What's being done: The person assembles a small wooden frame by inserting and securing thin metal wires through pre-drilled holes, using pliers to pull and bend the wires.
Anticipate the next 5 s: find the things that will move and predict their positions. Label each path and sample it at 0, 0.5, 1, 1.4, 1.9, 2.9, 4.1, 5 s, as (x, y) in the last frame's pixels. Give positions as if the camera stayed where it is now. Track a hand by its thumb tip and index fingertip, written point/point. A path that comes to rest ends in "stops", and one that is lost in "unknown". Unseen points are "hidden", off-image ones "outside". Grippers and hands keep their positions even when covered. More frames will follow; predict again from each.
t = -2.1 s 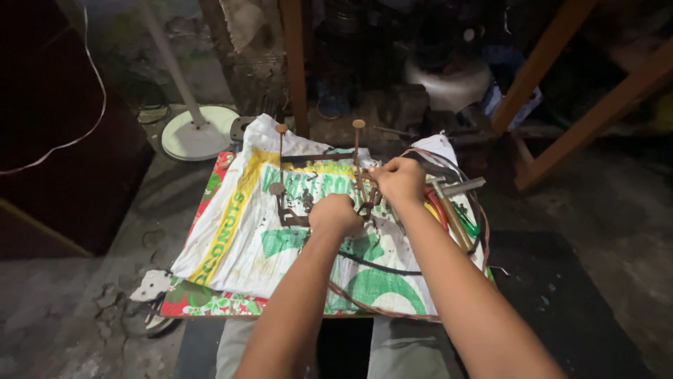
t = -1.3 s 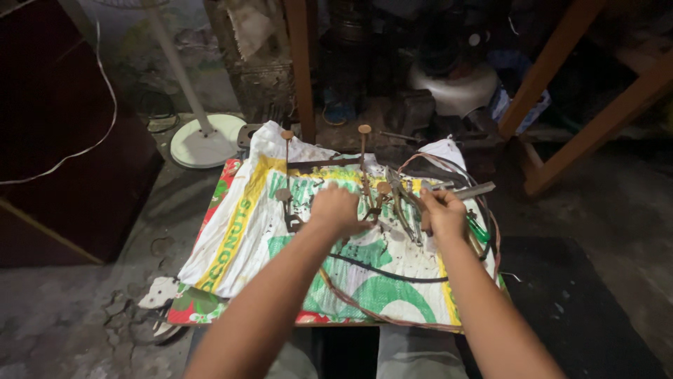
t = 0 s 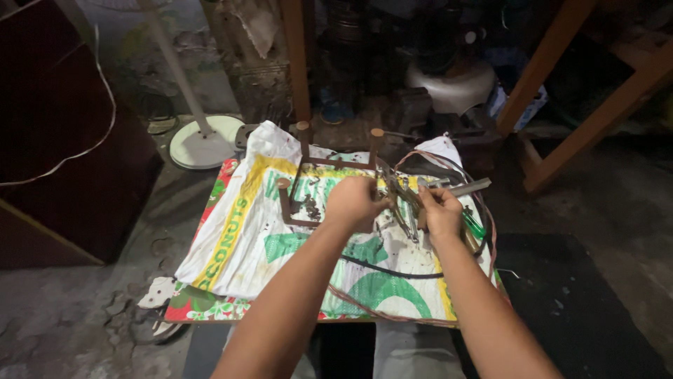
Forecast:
small brown piece of sandpaper: (422, 207) (415, 204) (360, 200) (365, 194) (361, 191) (367, 199) (372, 192) (368, 197)
left hand: (394, 207)/(373, 202) (381, 221)/(360, 220) (367, 230)/(349, 223) (378, 203)/(371, 204) (378, 214)/(370, 213) (352, 226)/(345, 223) (360, 231)/(347, 227) (361, 231)/(349, 224)
right hand: (422, 189)/(423, 194) (411, 188)/(410, 183) (369, 202)/(364, 197) (369, 193)/(369, 186) (363, 187)/(363, 183) (367, 205)/(364, 197) (379, 197)/(372, 195) (377, 202)/(368, 197)

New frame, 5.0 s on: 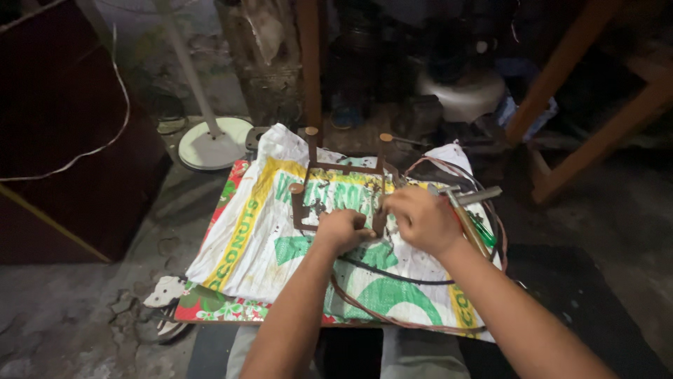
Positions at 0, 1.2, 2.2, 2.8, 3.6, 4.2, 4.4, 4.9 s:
small brown piece of sandpaper: (386, 203) (388, 205) (385, 203) (385, 203) (380, 208) (410, 196) (441, 206) (439, 212)
left hand: (375, 237)/(362, 230) (376, 237)/(362, 232) (377, 237)/(362, 234) (376, 236)/(363, 231) (377, 237)/(362, 233) (385, 228)/(365, 238) (381, 222)/(368, 229) (364, 222)/(360, 219)
right hand: (394, 209)/(386, 204) (386, 207)/(388, 202) (387, 199)/(391, 199) (389, 199)/(393, 198) (381, 207)/(385, 207) (420, 188)/(420, 189) (457, 194)/(453, 199) (446, 204)/(446, 209)

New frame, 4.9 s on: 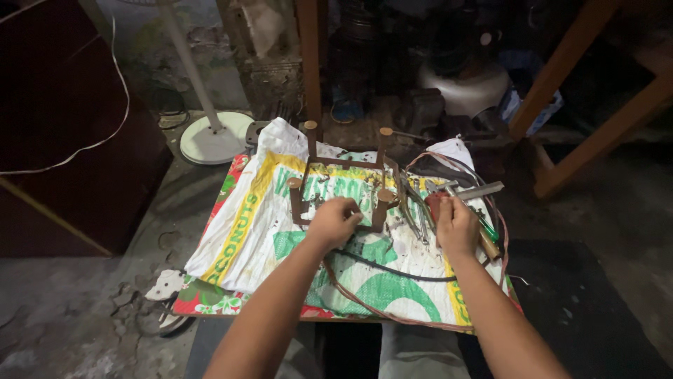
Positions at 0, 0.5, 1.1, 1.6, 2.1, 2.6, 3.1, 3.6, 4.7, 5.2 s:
rusty brown frame with four round-footed legs: (341, 182) (334, 181) (336, 182) (343, 175) (355, 164) (354, 156) (337, 159) (352, 156) (357, 174) (354, 172)
small brown piece of sandpaper: (435, 205) (426, 210) (427, 212) (430, 217) (428, 218) (427, 216) (429, 211) (428, 215) (429, 209) (426, 210)
left hand: (359, 215)/(356, 213) (308, 162)/(294, 152) (301, 187)/(296, 189) (300, 190)/(299, 191) (296, 179)/(295, 183) (272, 143)/(274, 145) (296, 170)/(292, 177) (314, 180)/(314, 186) (344, 139)/(340, 134) (318, 192)/(291, 190)
right hand: (442, 198)/(442, 202) (416, 214)/(425, 214) (416, 215)/(425, 215) (417, 219)/(427, 219) (416, 220)/(426, 219) (416, 219)/(426, 217) (419, 216)/(427, 216) (417, 217)/(426, 218) (421, 216)/(427, 206) (420, 212)/(426, 204)

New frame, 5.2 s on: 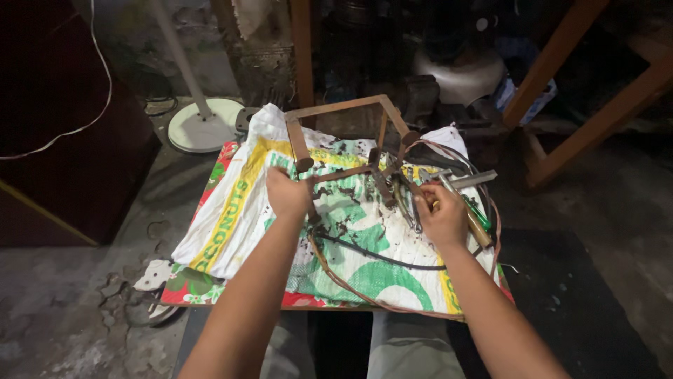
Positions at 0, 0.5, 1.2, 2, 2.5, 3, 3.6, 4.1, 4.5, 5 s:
small brown piece of sandpaper: (422, 194) (421, 190) (372, 189) (383, 170) (380, 185) (369, 178) (367, 186) (364, 175) (366, 178) (378, 184)
left hand: (313, 176)/(285, 174) (294, 135)/(298, 145) (294, 142)/(296, 152) (292, 141)/(296, 153) (293, 141)/(297, 153) (292, 145)/(297, 153) (294, 145)/(298, 154) (292, 144)/(296, 153) (284, 141)/(299, 148) (284, 140)/(299, 149)
right hand: (415, 197)/(422, 188) (417, 195)/(424, 189) (376, 196)/(373, 188) (390, 178)/(389, 170) (384, 195)/(385, 195) (371, 197)/(367, 176) (377, 211)/(370, 189) (372, 189)/(361, 178) (369, 186)/(362, 177) (385, 196)/(378, 193)

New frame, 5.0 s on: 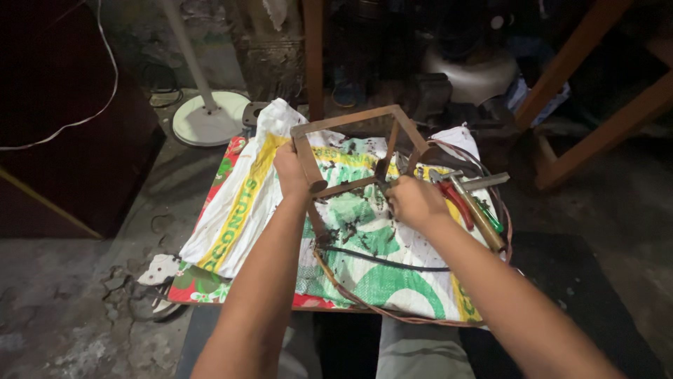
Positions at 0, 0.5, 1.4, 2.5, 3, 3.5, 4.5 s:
flat grey metal file: (485, 182) (485, 182) (485, 182) (485, 182) (478, 185) (481, 164) (451, 164)
right hand: (398, 201)/(390, 198) (379, 175)/(380, 180) (382, 178)/(379, 180) (445, 185)/(436, 172) (486, 195)/(479, 177) (497, 179)/(505, 167) (397, 196)/(398, 189)

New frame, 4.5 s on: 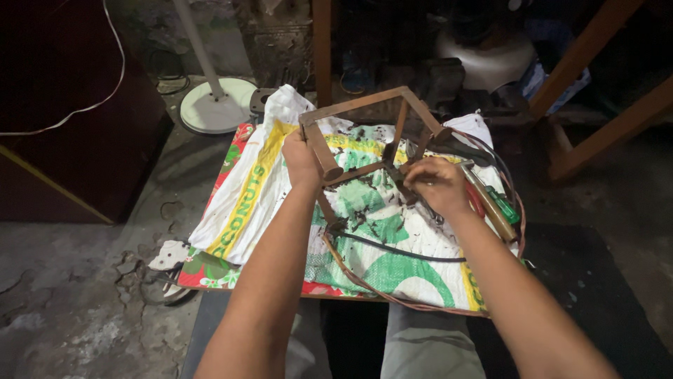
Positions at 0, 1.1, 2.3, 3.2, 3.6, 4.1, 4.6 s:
small brown piece of sandpaper: (407, 179) (414, 182) (401, 173) (400, 153) (405, 150) (408, 162) (404, 161)
left hand: (312, 130)/(317, 139) (313, 132)/(319, 141) (313, 129)/(319, 140) (316, 132)/(317, 139) (310, 136)/(314, 140) (332, 189)/(309, 172) (333, 188)/(310, 173)
right hand: (407, 186)/(408, 178) (418, 188)/(417, 181) (396, 182)/(393, 176) (391, 165)/(397, 164) (393, 167)/(407, 168) (400, 165)/(405, 163) (399, 162)/(399, 156)

